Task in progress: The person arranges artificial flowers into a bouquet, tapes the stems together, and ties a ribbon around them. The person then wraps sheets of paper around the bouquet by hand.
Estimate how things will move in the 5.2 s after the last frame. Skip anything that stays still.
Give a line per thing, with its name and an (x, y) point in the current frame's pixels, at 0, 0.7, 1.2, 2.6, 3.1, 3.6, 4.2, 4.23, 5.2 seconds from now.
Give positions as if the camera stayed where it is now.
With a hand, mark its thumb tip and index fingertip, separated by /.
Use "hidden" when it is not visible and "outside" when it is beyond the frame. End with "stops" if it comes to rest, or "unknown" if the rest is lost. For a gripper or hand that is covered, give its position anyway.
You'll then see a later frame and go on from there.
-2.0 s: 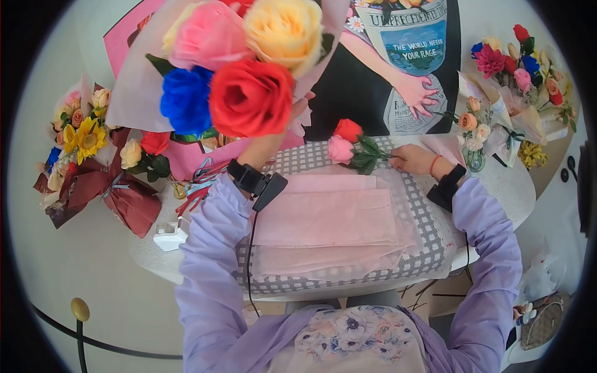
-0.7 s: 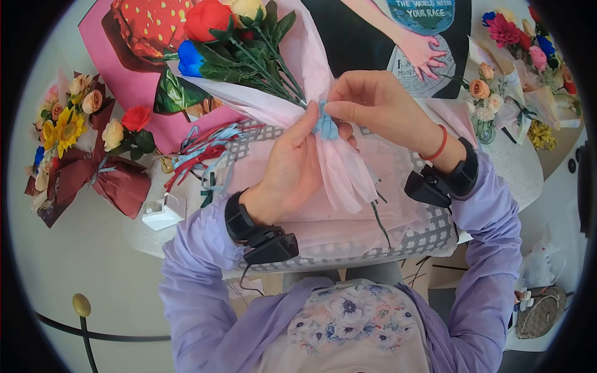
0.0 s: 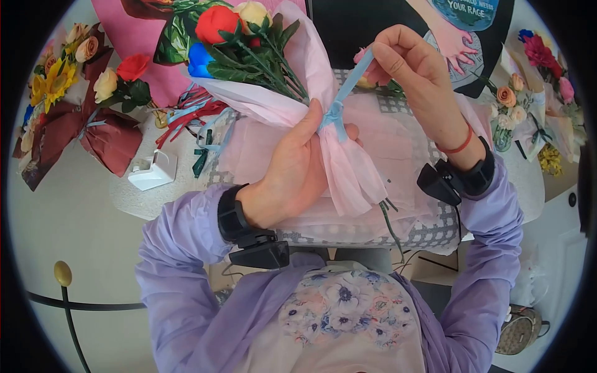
large bunch of multicolored roses: (263, 63) (275, 66) (265, 76) (275, 98) (278, 98) (268, 111) (268, 111) (268, 111) (289, 101)
pink wrapping paper sheet: (315, 104) (315, 119) (314, 120) (326, 155) (327, 146) (318, 153) (314, 145) (314, 146) (314, 163)
light blue ribbon: (336, 110) (339, 141) (339, 132) (333, 143) (318, 161) (372, 101) hidden hidden hidden
left hand: (313, 101)/(344, 118) (348, 151)/(360, 135) (339, 150)/(355, 136) (300, 154)/(303, 143) (294, 161)/(300, 148) (298, 178)/(301, 147) (281, 179)/(287, 168) (280, 180)/(285, 171) (262, 192)/(278, 181)
right hand: (375, 50)/(373, 53) (354, 127)/(357, 123) (359, 120)/(361, 115) (373, 117)/(370, 113) (346, 153)/(343, 144) (426, 97)/(421, 92) (349, 183)/(337, 173) (351, 183)/(339, 173) (341, 146)/(341, 145)

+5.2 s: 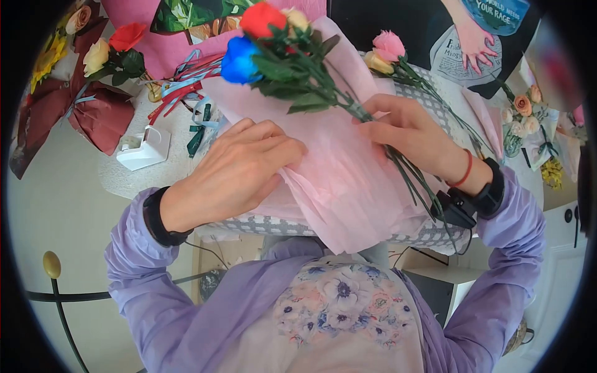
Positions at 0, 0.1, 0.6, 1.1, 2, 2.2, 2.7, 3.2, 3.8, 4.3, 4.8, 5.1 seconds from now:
large bunch of multicolored roses: (308, 76) (325, 51) (455, 23) outside outside outside hidden outside outside outside outside (383, 1)
small bunch of three roses: (407, 73) (407, 73) (407, 73) (407, 73) (405, 73) (404, 69) hidden (508, 11) (489, 24) (498, 3) (499, 4) (494, 5)
pink wrapping paper sheet: (328, 149) (325, 141) (259, 81) (290, 105) (359, 152) stops
left hand: (267, 178)/(288, 167) (264, 172)/(285, 162) (163, 104)/(150, 87) (209, 169)/(247, 130) outside outside outside (421, 20)/outside (434, 25)/(433, 5) (458, 40)/(456, 31) (439, 37)/(436, 31) (408, 36)/(408, 34)
right hand: (363, 134)/(360, 132) (384, 119)/(377, 117) (472, 69)/(453, 61) (458, 74)/(447, 62) (433, 96)/(438, 87) (436, 97)/(442, 91) (519, 20)/(516, 29) (474, 23)/(469, 29) (457, 47)/(457, 23) (468, 25)/(459, 24) (464, 22)/(462, 26) (456, 28)/(456, 17)

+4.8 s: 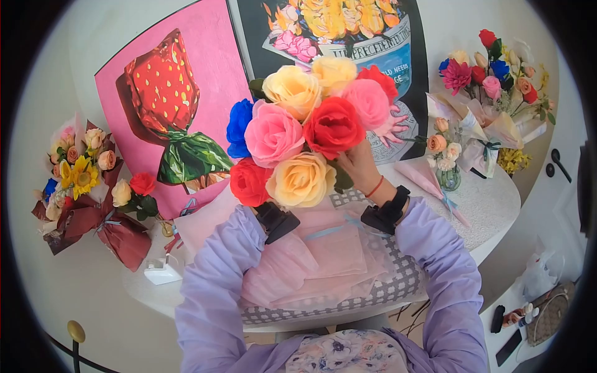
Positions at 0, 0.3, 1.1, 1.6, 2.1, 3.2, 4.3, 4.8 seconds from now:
large bunch of multicolored roses: (289, 136) (290, 148) (288, 135) (283, 126) (285, 134) (272, 137) (258, 130) (260, 132)
small bunch of three roses: (359, 93) (358, 97) (369, 109) (368, 114) (368, 119) (358, 131) (361, 106) (355, 116)
left hand: (325, 158)/(324, 154) (309, 168)/(310, 165) (309, 154)/(310, 145) (313, 150)/(315, 141) (306, 152)/(308, 144) (310, 153)/(314, 146) (304, 146)/(309, 140) (305, 146)/(311, 141)
right hand: (329, 141)/(333, 141) (330, 146)/(329, 137) (333, 153)/(333, 140) (336, 152)/(335, 136) (333, 157)/(332, 137) (331, 164)/(324, 145) (333, 151)/(334, 143) (327, 153)/(334, 153)

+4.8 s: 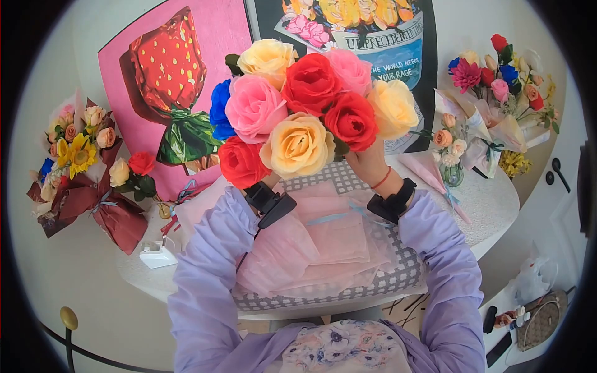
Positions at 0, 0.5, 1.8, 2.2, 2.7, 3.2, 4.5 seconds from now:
large bunch of multicolored roses: (271, 112) hidden (271, 42) (266, 64) (283, 161) (294, 67) (286, 92)
small bunch of three roses: (368, 103) (376, 81) (381, 67) (394, 64) (377, 93) (396, 58) (381, 104)
right hand: (337, 137)/(344, 138) (341, 128)/(342, 122) (362, 105)/(350, 102) (375, 100)/(354, 92) (349, 140)/(343, 130) (358, 102)/(343, 101) (345, 129)/(348, 107)

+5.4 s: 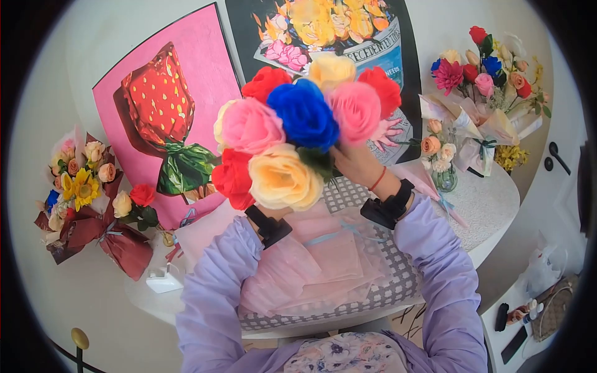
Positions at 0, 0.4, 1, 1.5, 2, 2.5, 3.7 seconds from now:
large bunch of multicolored roses: (272, 138) (279, 149) (292, 146) (291, 152) (297, 145) (286, 157) (263, 155)
small bunch of three roses: (356, 98) (364, 133) (387, 155) (386, 180) (391, 172) (381, 162) (358, 128)
left hand: (323, 166)/(325, 149) (311, 167)/(309, 150) (307, 163)/(304, 151) (296, 168)/(292, 158) (285, 170)/(287, 160) (260, 193)/(275, 182) (256, 190)/(268, 179)
right hand: (323, 142)/(322, 136) (316, 157)/(320, 134) (340, 165)/(344, 150) (343, 155)/(347, 142) (352, 176)/(357, 164) (345, 181)/(343, 162) (317, 160)/(318, 137)

